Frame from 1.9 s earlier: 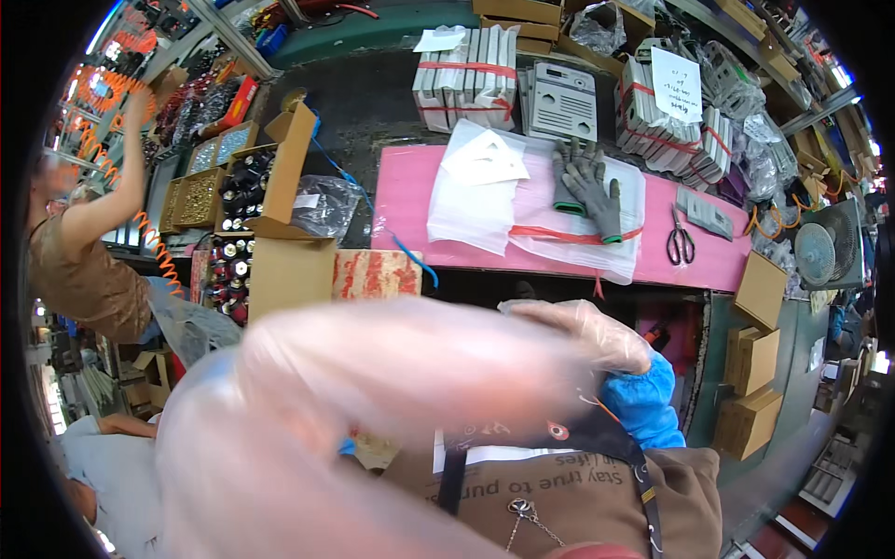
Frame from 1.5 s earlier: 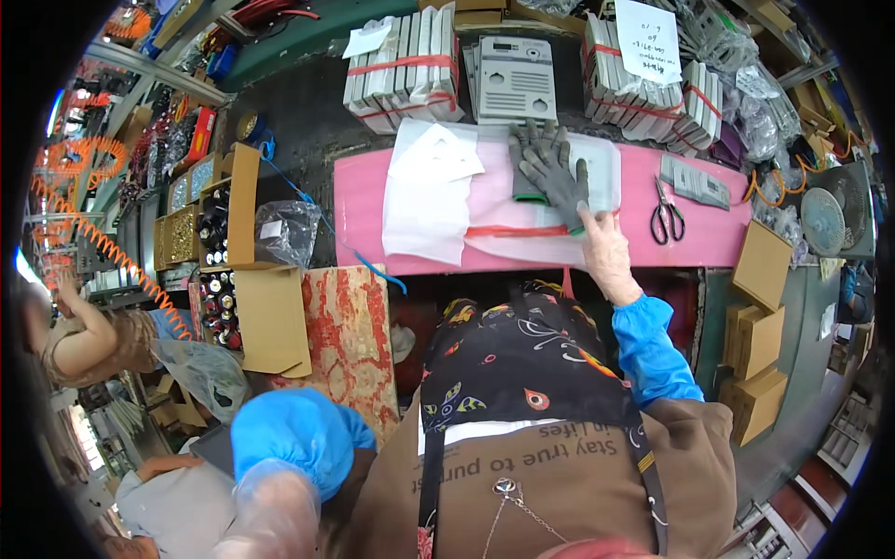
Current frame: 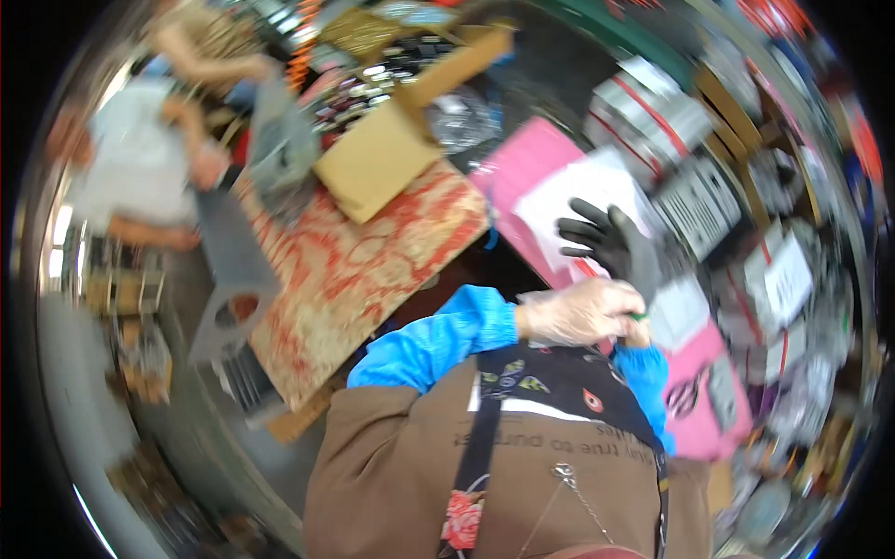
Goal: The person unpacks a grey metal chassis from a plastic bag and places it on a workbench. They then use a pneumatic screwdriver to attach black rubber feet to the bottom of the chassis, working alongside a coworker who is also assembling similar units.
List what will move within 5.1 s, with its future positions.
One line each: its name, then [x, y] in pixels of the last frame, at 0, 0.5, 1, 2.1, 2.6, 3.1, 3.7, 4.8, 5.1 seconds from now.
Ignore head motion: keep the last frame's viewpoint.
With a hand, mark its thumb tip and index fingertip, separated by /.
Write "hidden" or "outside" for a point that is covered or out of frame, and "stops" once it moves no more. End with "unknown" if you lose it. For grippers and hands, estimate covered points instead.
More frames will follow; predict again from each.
grey metal chassis: [231, 273] [231, 273] [231, 273] [231, 273] [251, 274] [135, 330] [186, 236] [281, 200] [263, 208]
left hand: [635, 334]/[636, 318] [645, 348]/[650, 344] [646, 289]/[661, 282] [182, 324]/[182, 295] [232, 305]/[232, 294] [95, 322]/[103, 321] [126, 250]/[115, 252] [254, 240]/[256, 249] [235, 260]/[237, 259]
right hand: [638, 227]/[603, 219] [703, 343]/[703, 331] [652, 296]/[665, 273] [266, 375]/[265, 367] [224, 228]/[219, 233] [168, 309]/[168, 290] [195, 245]/[202, 238] [284, 194]/[295, 182] [257, 246]/[247, 234]

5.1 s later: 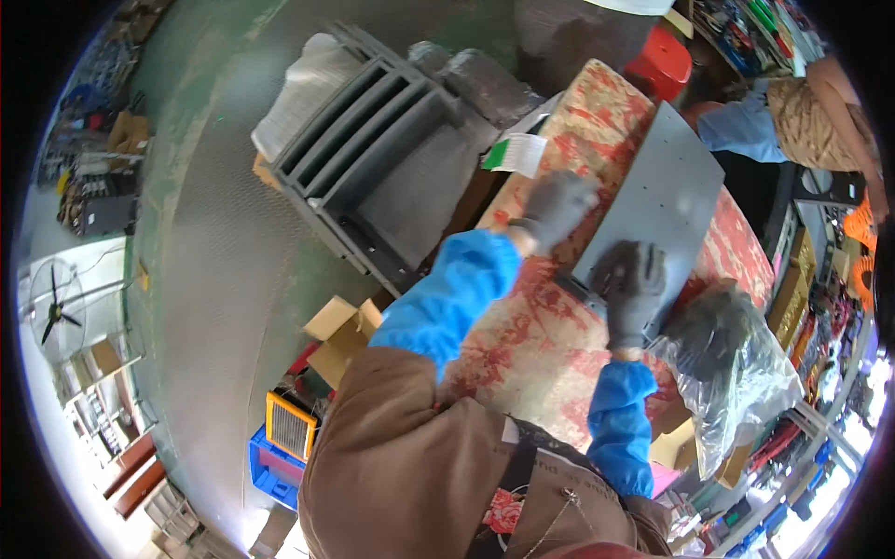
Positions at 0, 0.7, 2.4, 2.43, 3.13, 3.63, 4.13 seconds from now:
grey metal chassis: [654, 217] [652, 222] [652, 222] [652, 222] [652, 222] [646, 223] [681, 247]
grey metal chassis: [385, 161] [385, 164] [608, 140] [608, 134] [564, 119] [548, 139] [541, 135]
left hand: [591, 201]/[587, 193] [381, 168]/[366, 162] [642, 63]/[641, 66] [631, 54]/[631, 57] [538, 47]/[529, 52] [535, 74]/[525, 74] [517, 90]/[514, 70]
right hand: [622, 268]/[641, 245] [634, 340]/[645, 318] [625, 261]/[588, 266] [623, 254]/[586, 259] [574, 216]/[575, 227] [646, 339]/[660, 328] [710, 436]/[711, 439]

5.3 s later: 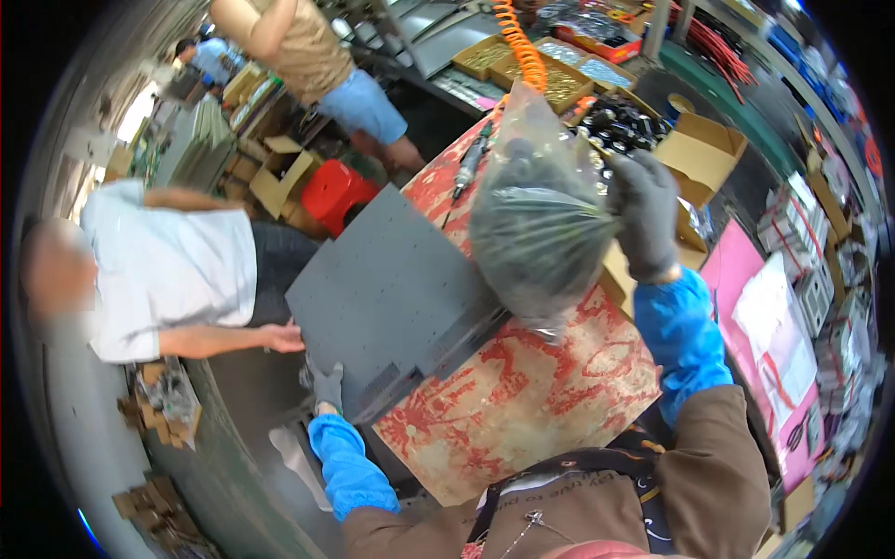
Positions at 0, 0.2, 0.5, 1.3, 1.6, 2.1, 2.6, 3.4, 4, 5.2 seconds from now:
grey metal chassis: [427, 273] [427, 273] [427, 273] [427, 273] [427, 273] [427, 273] [427, 273] [424, 272] [422, 282] [413, 260]
grey metal chassis: [343, 328] [339, 342] [342, 330] [328, 316] [328, 316] [328, 316] [328, 316] [358, 353] [356, 335] [339, 336]
clear plastic bag of rubber feet: [538, 224] [541, 254] [562, 257] [547, 271] [547, 271] [547, 271] [547, 271] [547, 271] [547, 271] [595, 220]
cardboard box of black parts: [650, 137] [650, 137] [650, 137] [621, 145] [618, 142] [646, 142] [668, 107] stops
cardboard box of red and black parts: [620, 286] [620, 286] [620, 286] [620, 286] [620, 286] [595, 177] [614, 154] [633, 182] stops
left hand: [340, 364]/[317, 357] [336, 375]/[307, 370] [334, 368]/[308, 361] [372, 249]/[349, 241] [466, 222]/[464, 232] [522, 202]/[523, 202] [547, 172]/[544, 163] [368, 399]/[350, 403] [356, 401]/[349, 398] [552, 144]/[548, 150]
right hand: [616, 158]/[618, 183] [645, 191]/[647, 220] [630, 225]/[637, 230] [699, 137]/[693, 141] [704, 109]/[705, 114] [720, 69]/[722, 73] [659, 42]/[639, 22] [496, 266]/[490, 250] [530, 346]/[511, 328] [650, 203]/[642, 199]

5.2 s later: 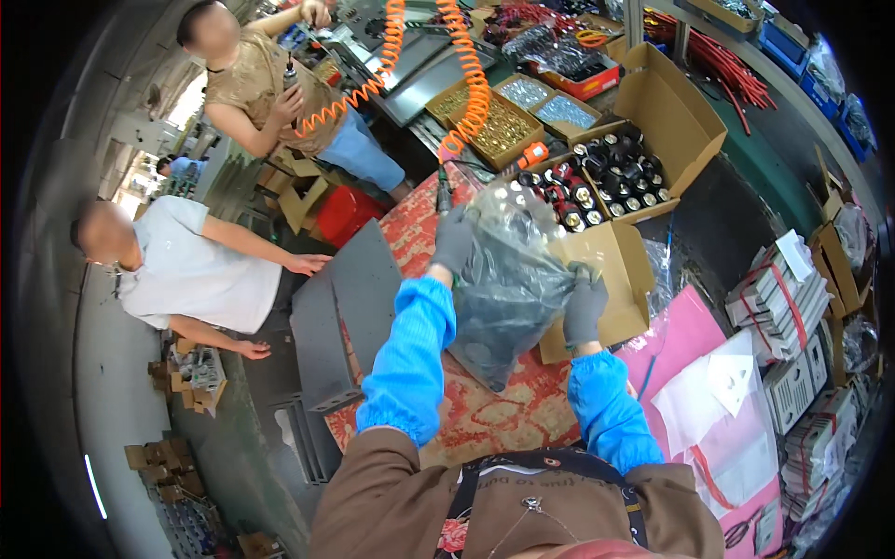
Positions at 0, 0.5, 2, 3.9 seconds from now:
clear plastic bag of rubber feet: [506, 286] [442, 357] [498, 353] [479, 356]
left hand: [473, 210]/[477, 212] [364, 342]/[376, 327] [456, 319]/[456, 311] [421, 319]/[414, 301]
right hand: [577, 272]/[571, 267] [514, 365]/[505, 362] [447, 123]/[445, 111] unknown

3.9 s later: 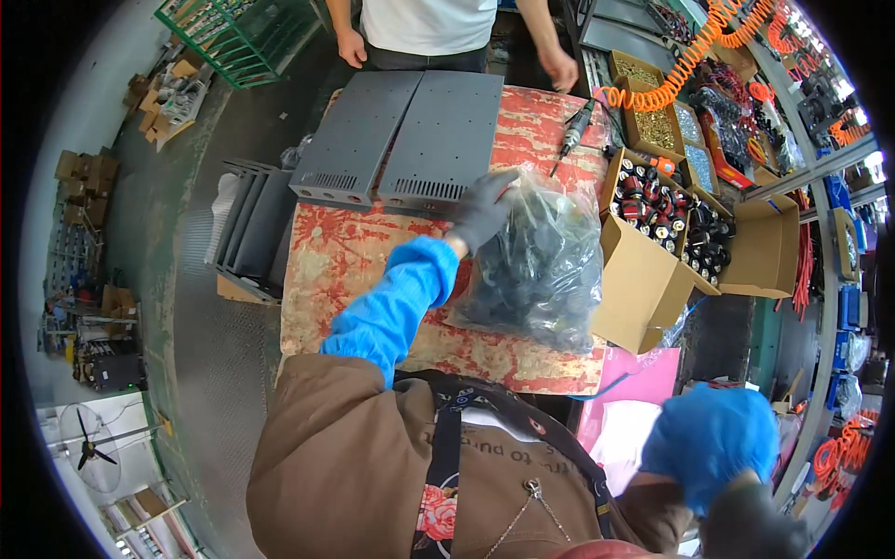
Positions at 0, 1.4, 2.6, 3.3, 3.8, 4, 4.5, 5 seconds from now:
black rubber foot: hidden hidden [448, 214] [466, 192] stops
black rubber foot: hidden hidden hidden hidden [387, 168] [393, 188] stops
left hand: [516, 191]/[519, 173] [544, 209]/[546, 209] [452, 230]/[449, 203] [431, 189]/[431, 163] [400, 166]/[394, 160] [402, 189]/[394, 169] [436, 246]/[427, 222] [435, 263]/[429, 244]
right hand: outside [569, 267]/[573, 256] [572, 260]/[574, 251] [569, 261]/[573, 252] [571, 260]/[574, 251] [571, 260]/[575, 251] [568, 257]/[573, 249] [570, 208]/[574, 184]

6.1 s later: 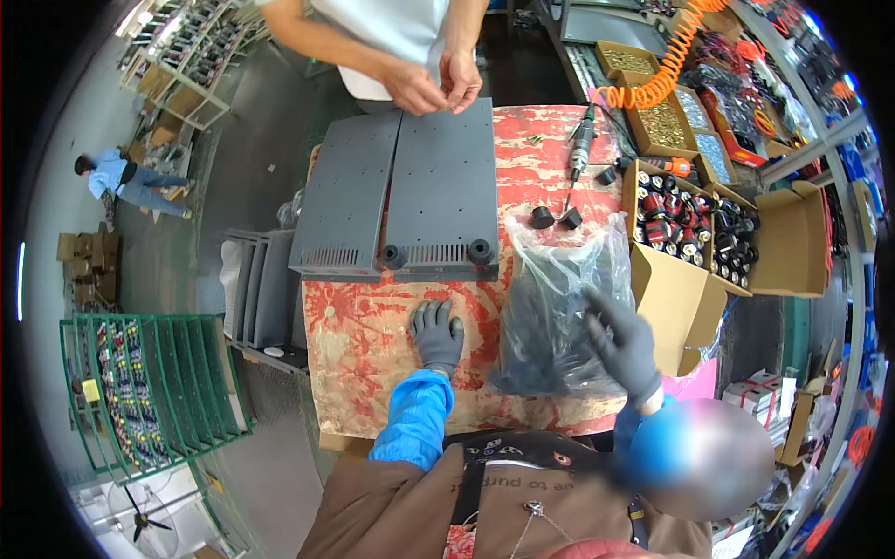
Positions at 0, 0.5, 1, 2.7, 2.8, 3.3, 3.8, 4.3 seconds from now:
left hand: [457, 320]/[448, 303] [458, 323]/[450, 306] [458, 324]/[450, 308] [458, 322]/[449, 306] [456, 325]/[447, 309] [455, 318]/[447, 301] [456, 323]/[452, 299] [449, 351]/[445, 324]
right hand: [593, 322]/[590, 293] [556, 145]/[536, 134] [547, 151]/[536, 144] [604, 74]/[605, 78] [594, 151]/[583, 149] [582, 411]/[577, 390] [549, 463]/[552, 439] [536, 429]/[542, 416]

